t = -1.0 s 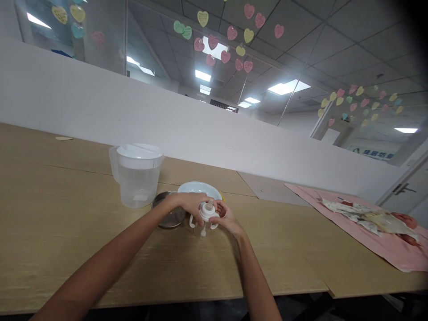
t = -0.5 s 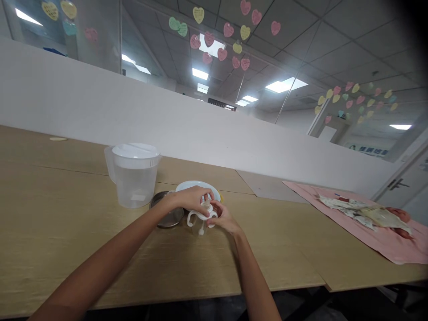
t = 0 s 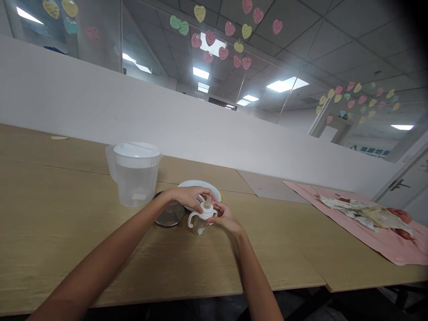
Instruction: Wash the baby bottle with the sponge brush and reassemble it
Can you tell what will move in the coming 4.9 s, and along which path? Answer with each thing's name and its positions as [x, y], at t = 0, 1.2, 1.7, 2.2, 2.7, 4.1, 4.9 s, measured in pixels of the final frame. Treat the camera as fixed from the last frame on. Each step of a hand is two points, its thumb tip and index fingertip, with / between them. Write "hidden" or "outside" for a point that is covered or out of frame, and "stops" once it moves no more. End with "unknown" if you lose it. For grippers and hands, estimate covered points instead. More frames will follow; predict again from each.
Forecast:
clear dome bottle cap: hidden hidden [170, 199] [169, 198] [207, 191] [208, 200] [208, 202]
left hand: [206, 214]/[217, 202] [206, 216]/[216, 200] [196, 187]/[197, 176] [171, 196]/[174, 194] [208, 193]/[211, 184] [209, 207]/[213, 198] [209, 215]/[211, 206]
right hand: [208, 222]/[207, 203] [207, 223]/[210, 204] [233, 196]/[231, 199] [236, 195]/[229, 200] [231, 202]/[235, 191] [199, 218]/[213, 197] [197, 218]/[216, 195]

